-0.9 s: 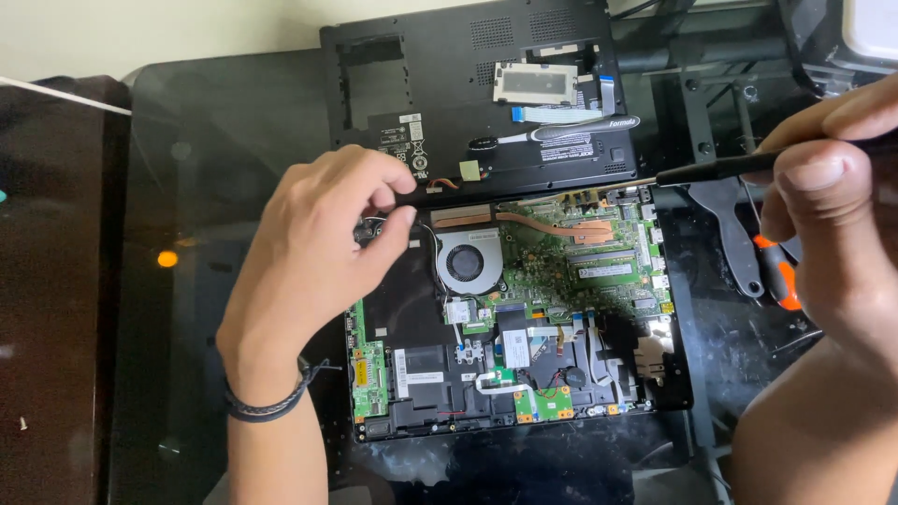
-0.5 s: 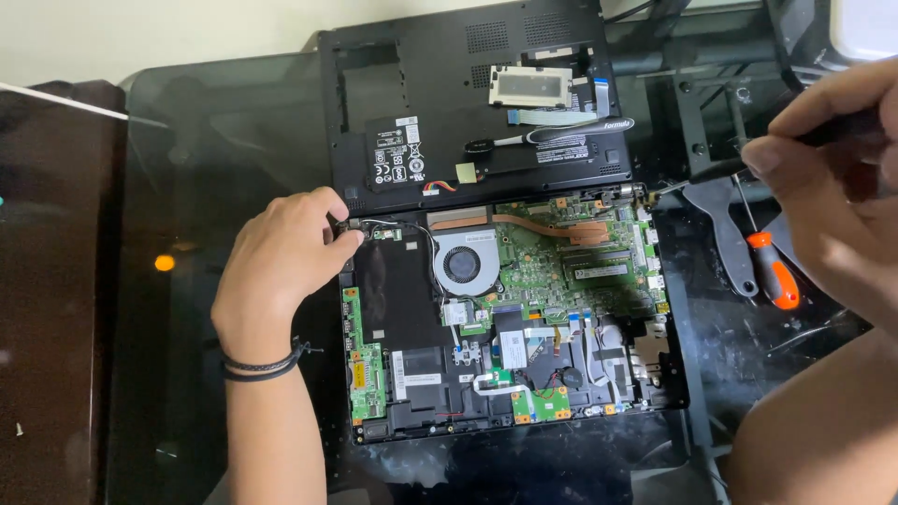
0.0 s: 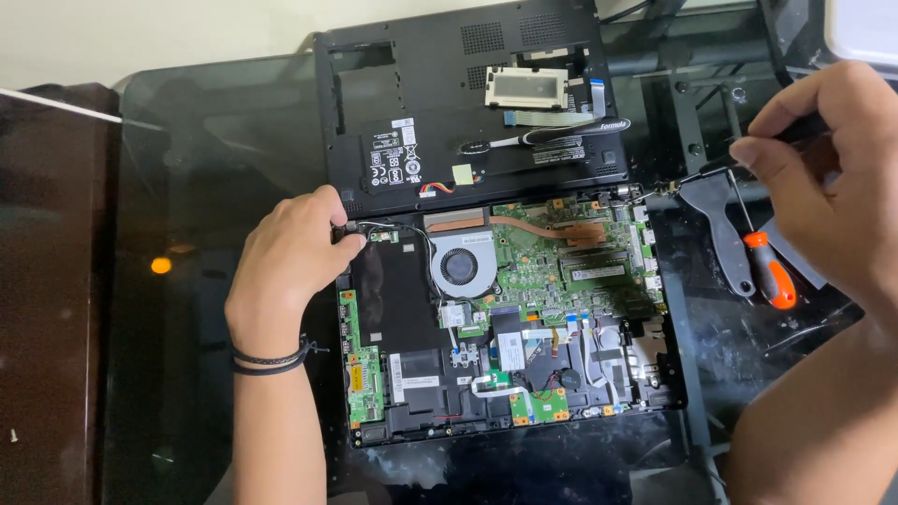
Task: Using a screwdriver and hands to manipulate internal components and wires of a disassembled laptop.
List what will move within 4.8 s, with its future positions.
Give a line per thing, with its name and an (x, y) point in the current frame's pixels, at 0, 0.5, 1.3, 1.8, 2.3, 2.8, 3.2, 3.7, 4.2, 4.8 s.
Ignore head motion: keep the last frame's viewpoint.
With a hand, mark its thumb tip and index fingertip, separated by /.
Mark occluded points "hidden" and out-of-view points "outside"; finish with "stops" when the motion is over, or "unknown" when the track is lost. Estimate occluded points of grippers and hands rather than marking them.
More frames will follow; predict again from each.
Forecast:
right hand: (741, 143)/(767, 135) (737, 141)/(759, 130) (742, 136)/(763, 125) (744, 140)/(767, 124) (760, 132)/(783, 117) (755, 135)/(776, 114) (747, 138)/(770, 127) stops

